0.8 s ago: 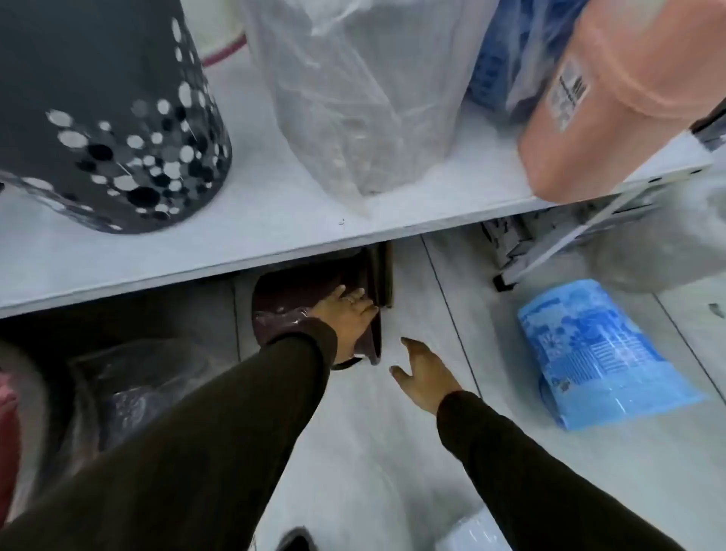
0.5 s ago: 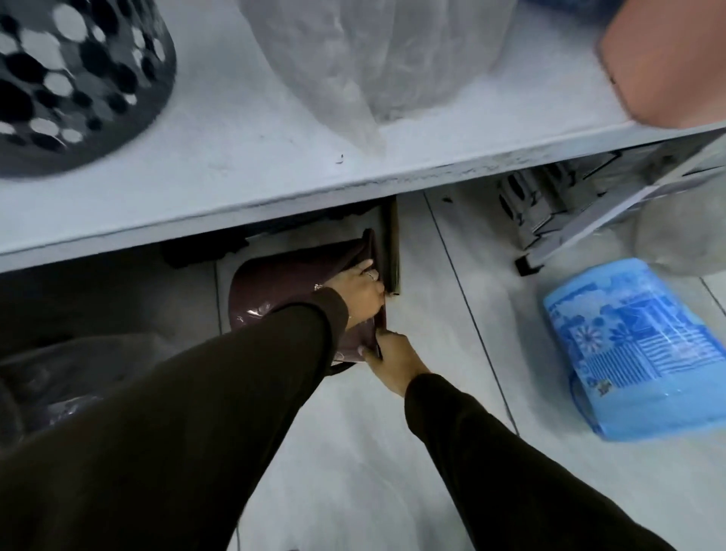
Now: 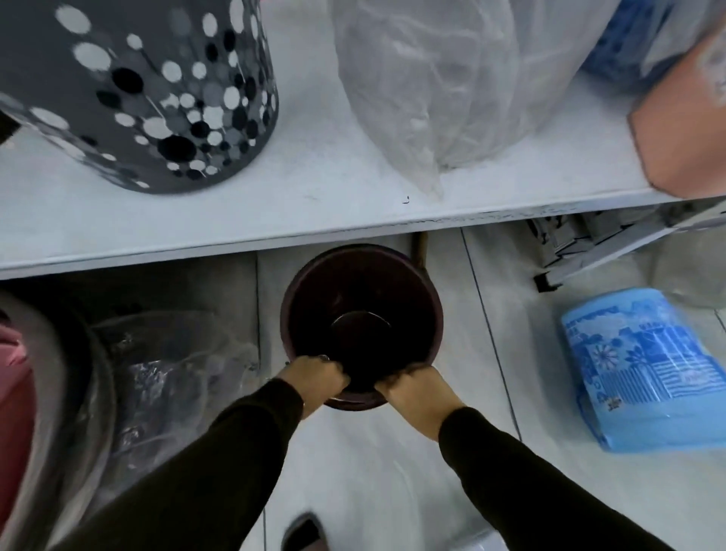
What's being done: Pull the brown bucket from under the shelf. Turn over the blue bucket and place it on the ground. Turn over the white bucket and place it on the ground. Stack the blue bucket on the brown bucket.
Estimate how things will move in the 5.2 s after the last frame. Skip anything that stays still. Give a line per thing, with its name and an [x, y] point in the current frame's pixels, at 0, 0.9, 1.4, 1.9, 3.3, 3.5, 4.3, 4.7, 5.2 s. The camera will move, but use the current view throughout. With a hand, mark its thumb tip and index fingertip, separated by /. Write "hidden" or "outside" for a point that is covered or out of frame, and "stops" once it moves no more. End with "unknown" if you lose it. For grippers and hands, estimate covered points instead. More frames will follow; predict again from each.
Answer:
brown bucket: [362, 324] [353, 342] stops
blue patterned bucket: [644, 370] [644, 370] [670, 392] [612, 355] [635, 418] [635, 418] [632, 368] [692, 412] [525, 390]
small white bucket: [482, 544] [482, 544] [482, 544] [482, 544] [518, 531] [490, 483] [497, 503] stops
left hand: [319, 378]/[336, 378] [587, 452]/[589, 415] [625, 429]/[592, 377] [574, 378]/[536, 333] outside outside [555, 413]/[531, 397] [636, 454]/[601, 442] [461, 548]/[409, 527]
right hand: [405, 398]/[395, 399] [718, 463]/[701, 399] outside [676, 406]/[667, 411] outside outside [681, 419]/[674, 426] outside [720, 463]/[716, 410]

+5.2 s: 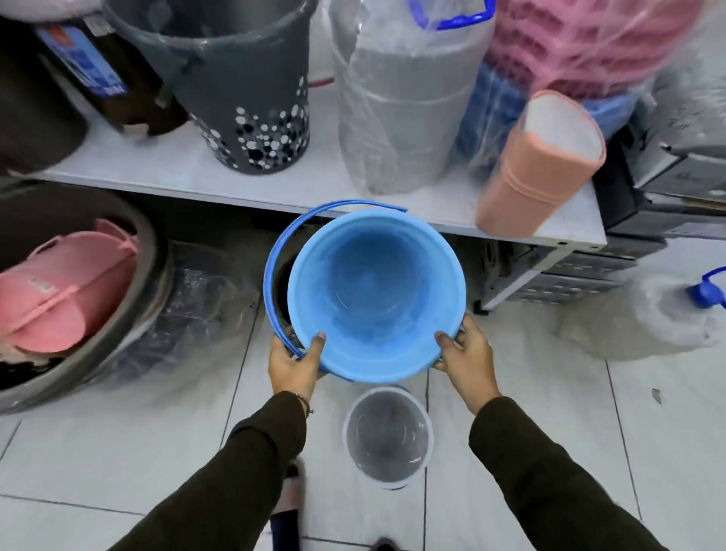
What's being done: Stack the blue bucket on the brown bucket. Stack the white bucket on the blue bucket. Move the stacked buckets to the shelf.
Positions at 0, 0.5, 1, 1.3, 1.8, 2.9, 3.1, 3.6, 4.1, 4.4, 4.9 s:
brown bucket: [284, 286] [284, 286] [284, 286] [284, 286] [284, 286] [284, 286] [279, 312] [268, 374] [243, 439] [191, 530] hidden
blue patterned bucket: [375, 294] [312, 306] [304, 331] [302, 332] [302, 332] [302, 332] [302, 332] [304, 336] [284, 347] [254, 304] hidden
small white bucket: [388, 436] [388, 436] [388, 436] [392, 433] [400, 421] [293, 324] [294, 331] [300, 336] [279, 350] [247, 316] hidden
left hand: [322, 337]/[305, 330] [260, 334]/[245, 338] [257, 359]/[249, 353] [288, 430]/[286, 422] [367, 458]/[363, 450] [266, 361]/[258, 366] [268, 359]/[238, 366] [264, 361]/[251, 361] [235, 386]/[218, 384] [161, 374]/[144, 369] unknown
right hand: [440, 334]/[443, 311] [353, 335]/[359, 319] [340, 366]/[367, 352] [387, 434]/[416, 425] [390, 483]/[394, 475] [309, 364]/[324, 352] [317, 356]/[330, 366] [328, 372]/[347, 359] [323, 391]/[345, 367] [326, 384]/[367, 335] unknown

